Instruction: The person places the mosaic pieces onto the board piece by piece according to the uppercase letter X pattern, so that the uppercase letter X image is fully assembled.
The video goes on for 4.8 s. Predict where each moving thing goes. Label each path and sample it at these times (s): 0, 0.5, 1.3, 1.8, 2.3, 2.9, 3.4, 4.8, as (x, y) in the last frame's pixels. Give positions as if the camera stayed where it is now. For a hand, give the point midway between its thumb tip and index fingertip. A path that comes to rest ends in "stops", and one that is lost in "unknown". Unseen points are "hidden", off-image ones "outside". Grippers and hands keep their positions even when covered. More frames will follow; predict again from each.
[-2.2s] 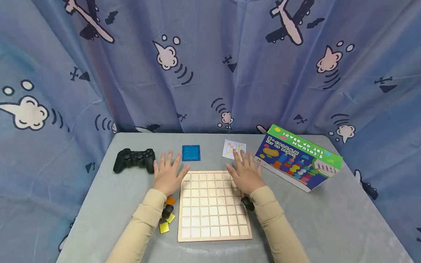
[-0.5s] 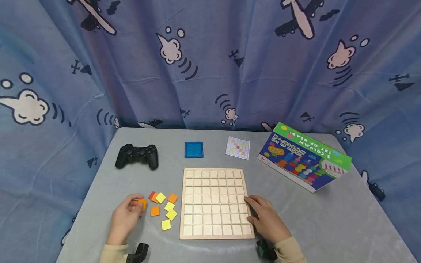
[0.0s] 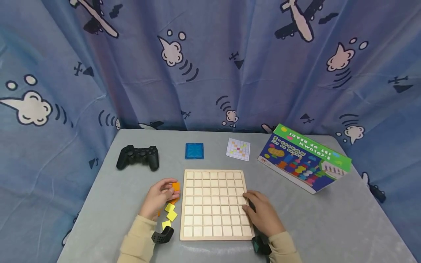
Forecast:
orange square tile: (176, 187) (196, 181) stops
orange square tile: (159, 213) (159, 213) (159, 213) (159, 213) (159, 213) (157, 212) (155, 212) (171, 199)
left hand: (183, 184) (203, 179) (206, 180) (208, 182) (208, 182) (187, 185) (164, 210) (177, 192)

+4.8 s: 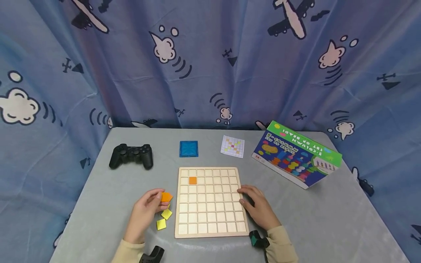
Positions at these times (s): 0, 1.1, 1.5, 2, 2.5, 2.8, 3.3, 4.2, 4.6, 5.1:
orange square tile: (166, 197) (220, 176) (224, 180) stops
left hand: (171, 191) (227, 174) (231, 178) (232, 179) (234, 180) (234, 179) (221, 182) (155, 188) (159, 190) (163, 194)

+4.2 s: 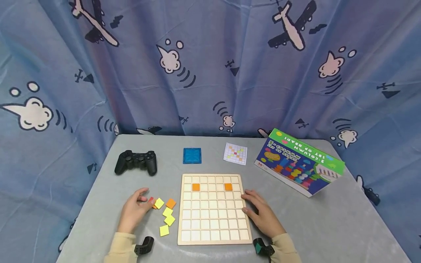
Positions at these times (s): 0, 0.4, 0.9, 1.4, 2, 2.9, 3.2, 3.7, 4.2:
orange square tile: (155, 205) (155, 205) (155, 205) (154, 205) (152, 207) (187, 193) (194, 193) (202, 194) (205, 195)
left hand: (159, 193) (162, 196) (166, 199) (167, 204) (161, 206) (193, 191) (201, 193) (209, 194) (212, 193)

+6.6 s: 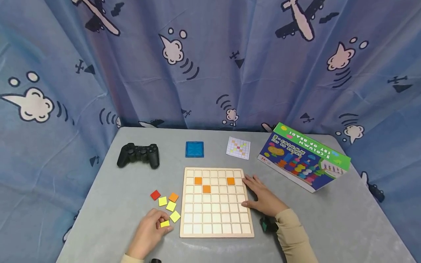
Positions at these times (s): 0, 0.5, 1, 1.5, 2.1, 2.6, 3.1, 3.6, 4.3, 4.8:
yellow square tile: (165, 224) (165, 222) (170, 217) (195, 200) (221, 187) (223, 189) stops
left hand: (179, 224) (175, 218) (178, 215) (202, 201) (229, 188) (230, 190) (230, 190) (230, 190) (182, 197) (174, 198)

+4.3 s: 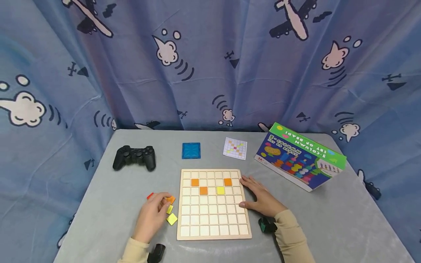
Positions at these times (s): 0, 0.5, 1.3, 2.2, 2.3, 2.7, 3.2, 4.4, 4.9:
yellow square tile: (160, 203) (160, 203) (158, 206) (201, 195) (205, 197) (213, 199) stops
left hand: (178, 199) (170, 200) (170, 205) (207, 195) (211, 196) (219, 198) (221, 199) (214, 198) (184, 217)

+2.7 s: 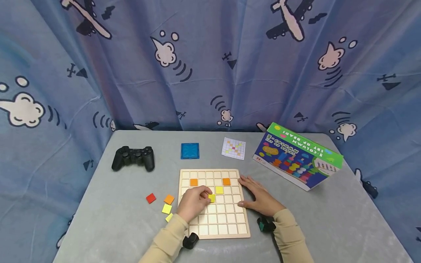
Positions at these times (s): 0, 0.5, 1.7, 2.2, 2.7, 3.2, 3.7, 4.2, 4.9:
yellow square tile: (169, 218) (169, 218) hidden (170, 218) (170, 220) (168, 221) (182, 209) (202, 207) (203, 208)
left hand: (218, 197) (220, 199) (212, 197) (183, 216) (182, 218) (180, 219) (191, 209) (209, 206) (210, 208)

